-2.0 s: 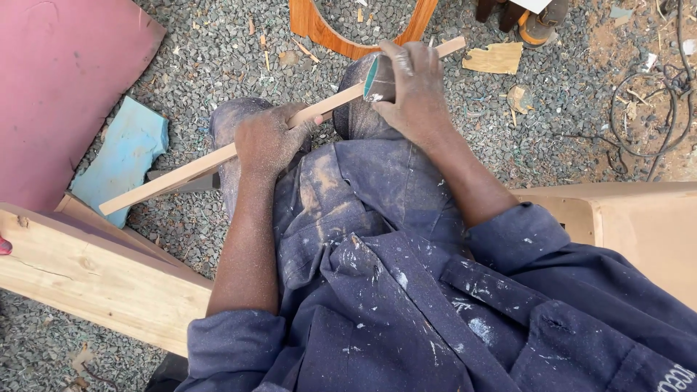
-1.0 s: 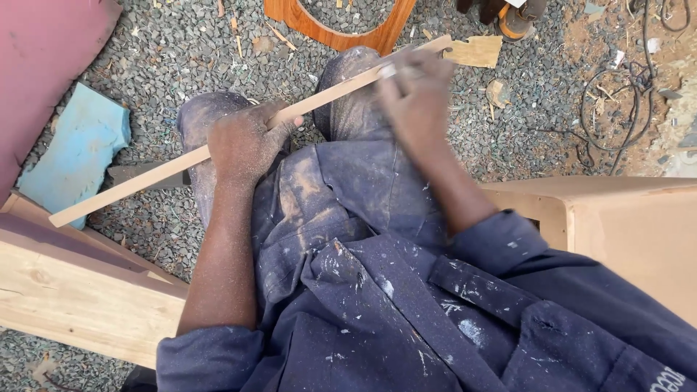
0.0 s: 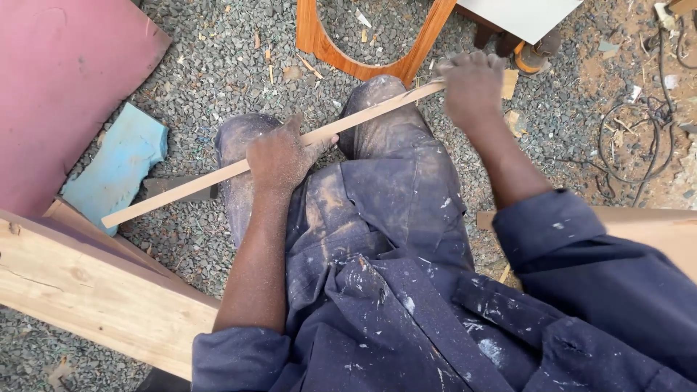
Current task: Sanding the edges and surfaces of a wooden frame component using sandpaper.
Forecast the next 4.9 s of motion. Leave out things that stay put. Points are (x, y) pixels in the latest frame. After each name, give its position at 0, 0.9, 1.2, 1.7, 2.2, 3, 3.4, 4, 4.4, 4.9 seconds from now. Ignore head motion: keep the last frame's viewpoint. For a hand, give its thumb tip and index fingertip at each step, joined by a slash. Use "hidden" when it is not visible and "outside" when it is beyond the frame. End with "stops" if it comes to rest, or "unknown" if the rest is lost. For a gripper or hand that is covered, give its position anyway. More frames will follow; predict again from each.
wooden frame with pale edge: (278, 150) (274, 149) (279, 147) (301, 143) (254, 200) (282, 236) (270, 214) (250, 209) (254, 196) (273, 180)
folded gray sandpaper: (457, 72) (439, 79) (474, 83) hidden hidden (382, 129) (398, 136) (439, 153) (416, 139) (411, 139)
left hand: (331, 140)/(300, 121) (334, 138)/(287, 110) (337, 137)/(292, 114) (391, 127)/(392, 116) (434, 131)/(441, 125) (415, 161)/(408, 149) (415, 150)/(419, 152) (308, 161)/(294, 183) (327, 159)/(309, 177) (347, 143)/(318, 173)
right hand: (466, 86)/(446, 73) (457, 91)/(426, 80) (363, 119)/(352, 97) (451, 138)/(448, 130) (433, 163)/(428, 161) (385, 135)/(385, 129) (397, 158)/(397, 154) (428, 137)/(442, 142) (405, 126)/(424, 124) (400, 128)/(411, 121)

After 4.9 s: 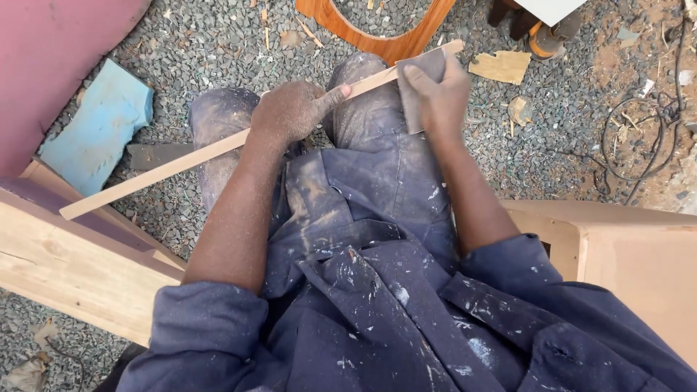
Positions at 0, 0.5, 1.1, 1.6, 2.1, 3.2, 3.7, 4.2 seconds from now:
wooden frame with pale edge: (261, 131) (251, 131) (252, 129) (240, 128) (232, 155) (350, 219) (249, 180) (254, 155)
folded gray sandpaper: (419, 87) (403, 82) (458, 45) (416, 19) hidden (406, 84) (494, 113) (421, 79)
left hand: (347, 89)/(312, 125) (341, 83)/(310, 116) (328, 72)/(307, 113) (313, 59)/(304, 72) (342, 53)/(334, 80) (384, 65)/(378, 76) (342, 111)/(329, 130) (326, 86)/(314, 132)
right hand: (407, 74)/(420, 66) (395, 69)/(399, 63) (446, 36)/(479, 17) (311, 98)/(320, 85) (453, 92)/(470, 70) (404, 86)/(407, 84) (478, 119)/(502, 104) (405, 106)/(381, 86)

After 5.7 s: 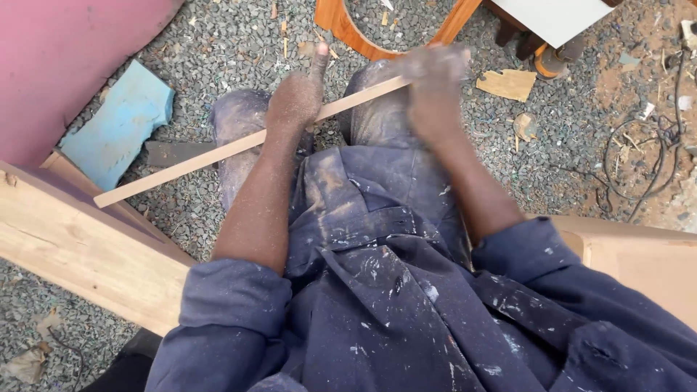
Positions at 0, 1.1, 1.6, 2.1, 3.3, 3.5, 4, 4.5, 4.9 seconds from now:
wooden frame with pale edge: (278, 131) (273, 139) (273, 135) (276, 126) (255, 142) (251, 138) (255, 136) (257, 143) (257, 149)
folded gray sandpaper: (430, 65) (429, 57) (341, 108) (335, 100) (324, 106) (314, 95) (339, 69) (279, 107) (277, 117)
left hand: (321, 50)/(316, 106) (396, 73)/(386, 66) (323, 68)/(308, 114) (297, 48)/(306, 99) (301, 85)/(292, 113) (281, 98)/(277, 117) (272, 90)/(266, 127) (232, 85)/(253, 115) (236, 93)/(255, 129)
right hand: (418, 88)/(396, 61) (450, 72)/(434, 38) (358, 107)/(345, 92) (360, 103)/(331, 79) (352, 112)/(311, 88) (341, 94)/(299, 78) (343, 62)/(327, 17) (259, 99)/(280, 97) (265, 110)/(274, 100)

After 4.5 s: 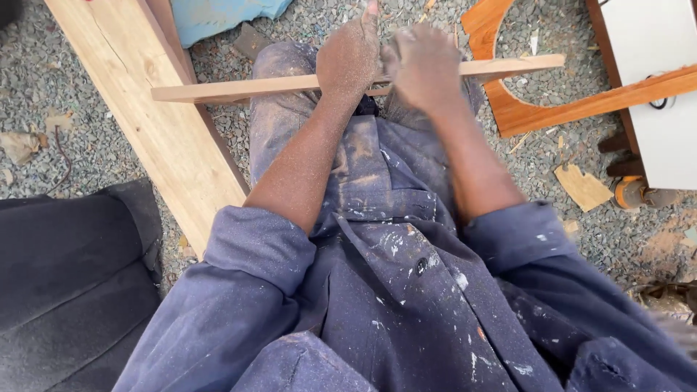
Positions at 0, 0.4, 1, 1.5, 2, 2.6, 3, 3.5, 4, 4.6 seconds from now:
wooden frame with pale edge: (357, 79) (350, 87) (383, 78) (401, 81) (380, 82) (374, 76) (368, 71) (378, 69) (369, 72) (381, 68)
folded gray sandpaper: (394, 60) (388, 68) (428, 55) (540, 72) (544, 84) (568, 73) (571, 72) (543, 88) (594, 89) (526, 75)
left hand: (374, 13)/(367, 54) (365, 26)/(359, 68) (410, 27)/(393, 54) (436, 60)/(413, 77) (426, 61)/(404, 77) (418, 55)/(400, 68) (413, 53)/(399, 70) (422, 44)/(393, 64) stops
right hand: (385, 41)/(400, 52) (384, 54)/(393, 51) (415, 57)/(427, 40) (540, 60)/(546, 60) (547, 64)/(552, 69) (550, 57)/(556, 60) (571, 52)/(590, 62) (523, 80)/(567, 80) (588, 76)/(627, 88) (514, 79)/(537, 58)

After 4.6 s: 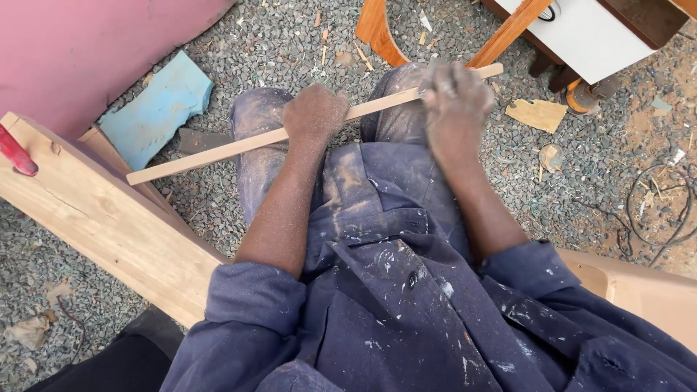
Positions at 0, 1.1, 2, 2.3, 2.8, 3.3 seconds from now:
wooden frame with pale edge: (316, 123) (312, 125) (324, 119) (325, 122) (327, 124) (332, 122)
folded gray sandpaper: (438, 85) (464, 81) (498, 65) (442, 80) (521, 86) (418, 98)
left hand: (340, 94)/(324, 115) (351, 76)/(325, 114) (358, 74)/(329, 117) (360, 75)/(331, 116) (362, 83)/(331, 116) (357, 85)/(335, 113)
right hand: (430, 92)/(441, 67) (469, 91)/(453, 65) (492, 49)/(510, 66) (424, 68)/(457, 79) (507, 88)/(534, 71) (415, 114)/(414, 95)

